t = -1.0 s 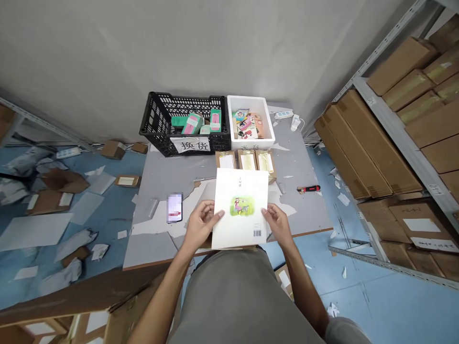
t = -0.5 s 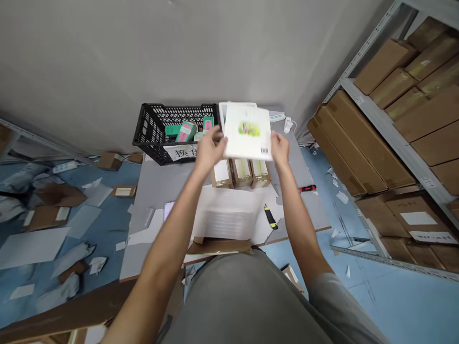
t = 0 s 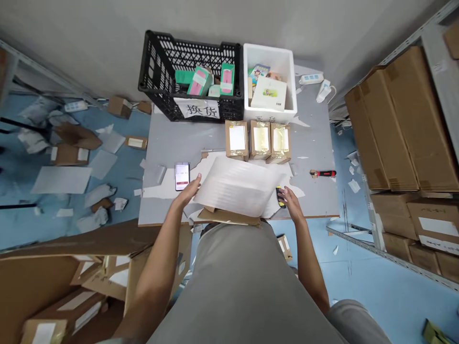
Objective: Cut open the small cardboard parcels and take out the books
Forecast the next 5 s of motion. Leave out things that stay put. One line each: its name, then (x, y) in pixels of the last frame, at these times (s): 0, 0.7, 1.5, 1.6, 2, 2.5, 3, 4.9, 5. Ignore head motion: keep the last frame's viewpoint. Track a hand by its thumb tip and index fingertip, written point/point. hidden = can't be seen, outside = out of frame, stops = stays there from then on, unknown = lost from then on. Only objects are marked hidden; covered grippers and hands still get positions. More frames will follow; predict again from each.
white foam wrapping sheet: (239, 187) (227, 187) (263, 205) (259, 216) (236, 209) (248, 217) (235, 217) hidden (231, 222)
left hand: (208, 170)/(207, 178) (208, 187)/(206, 182) (263, 214)/(252, 181) (264, 213)/(259, 191) (228, 195)/(229, 183) (243, 210)/(238, 195) (248, 207)/(240, 200) unknown
right hand: (284, 189)/(281, 186) (278, 189)/(275, 191) (265, 200)/(262, 200) (260, 208)/(257, 203) (262, 204)/(266, 185) (277, 204)/(275, 180) (245, 230)/(254, 200) unknown

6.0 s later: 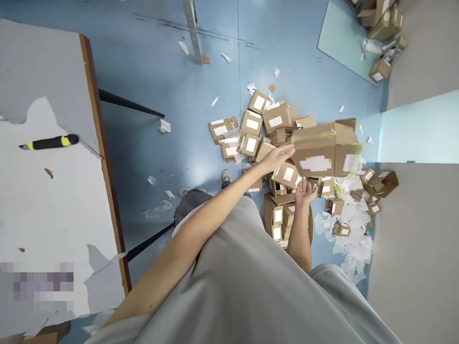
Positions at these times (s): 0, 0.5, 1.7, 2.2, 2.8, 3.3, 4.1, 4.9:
small taped cardboard parcel: outside outside outside (23, 240) (63, 227) (30, 225) (8, 231) (49, 218)
left hand: (292, 151)/(292, 145) (171, 184)/(169, 168) outside (53, 259)/(61, 266) (84, 238)/(78, 241) (39, 252)/(53, 247) (5, 265)/(26, 257) (75, 239)/(68, 238)
right hand: (314, 181)/(302, 179) (196, 158)/(198, 159) outside (5, 220)/(7, 223) (50, 205)/(42, 203) outside/(18, 206) outside/(0, 200) (50, 196)/(52, 192)

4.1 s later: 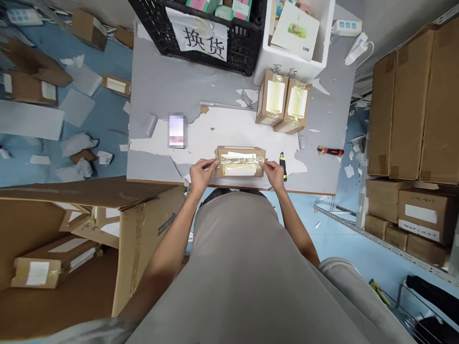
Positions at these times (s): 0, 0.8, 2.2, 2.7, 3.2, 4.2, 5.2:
small taped cardboard parcel: (240, 161) (239, 163) (253, 168) (228, 166) (234, 166) (242, 162) (242, 162)
left hand: (219, 162)/(217, 161) (219, 176)/(219, 166) (244, 176)/(243, 173) (204, 168)/(204, 167) (216, 168)/(211, 165) (230, 125)/(225, 119) (233, 127)/(219, 121)
right hand: (258, 162)/(259, 164) (254, 175)/(254, 166) (270, 167)/(267, 172) (232, 173)/(234, 174) (249, 169)/(250, 173) (293, 133)/(300, 131) (277, 154)/(288, 147)

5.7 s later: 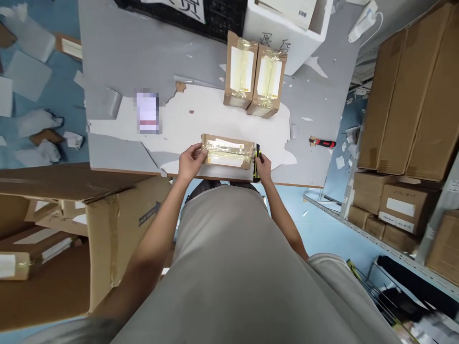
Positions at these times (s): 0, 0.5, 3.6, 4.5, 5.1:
small taped cardboard parcel: (228, 154) (213, 160) (207, 158) (228, 152) (229, 151)
black and yellow utility knife: (257, 162) hidden hidden (248, 156) (213, 161)
left hand: (209, 149)/(204, 145) (195, 159)/(197, 155) (184, 156)/(178, 151) (214, 141)/(213, 136) (215, 142)/(214, 137)

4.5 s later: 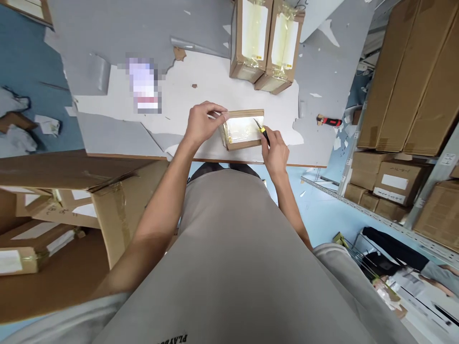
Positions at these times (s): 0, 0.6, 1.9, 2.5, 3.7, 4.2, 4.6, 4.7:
small taped cardboard parcel: (242, 130) (243, 129) (241, 129) (239, 125) (218, 132) (235, 133) hidden hidden
black and yellow utility knife: (264, 134) (231, 139) (255, 144) (266, 137) (249, 136) (264, 129) (227, 142) (227, 140)
left hand: (227, 118)/(225, 113) (226, 120)/(224, 113) (223, 114)/(219, 108) (257, 134)/(260, 123) (214, 136)/(206, 134) (213, 135)/(208, 130) unknown
right hand: (259, 136)/(259, 125) (227, 141)/(228, 136) (252, 147)/(248, 141) (264, 138)/(260, 133) (243, 128)/(240, 128) (262, 130)/(259, 126) (224, 142)/(225, 135) (223, 141)/(224, 134)

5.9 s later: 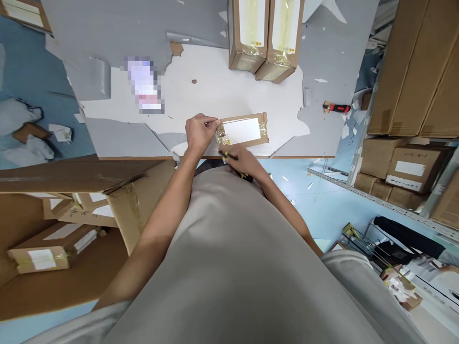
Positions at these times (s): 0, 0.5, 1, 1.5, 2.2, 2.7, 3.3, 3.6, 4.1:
black and yellow utility knife: (232, 161) (264, 130) (263, 129) (263, 127) (233, 148) (234, 147) (235, 146) (235, 139) (283, 138)
left hand: (217, 120)/(218, 120) (224, 137)/(214, 121) (225, 139)/(215, 120) (229, 142)/(221, 119) (224, 128)/(218, 121) (226, 129)/(224, 124) (227, 126)/(224, 122) (228, 128)/(224, 123) (224, 129)/(223, 122)
right hand: (226, 157)/(223, 164) (257, 132)/(261, 125) (259, 129)/(262, 117) (260, 126)/(261, 114) (224, 145)/(226, 154) unknown

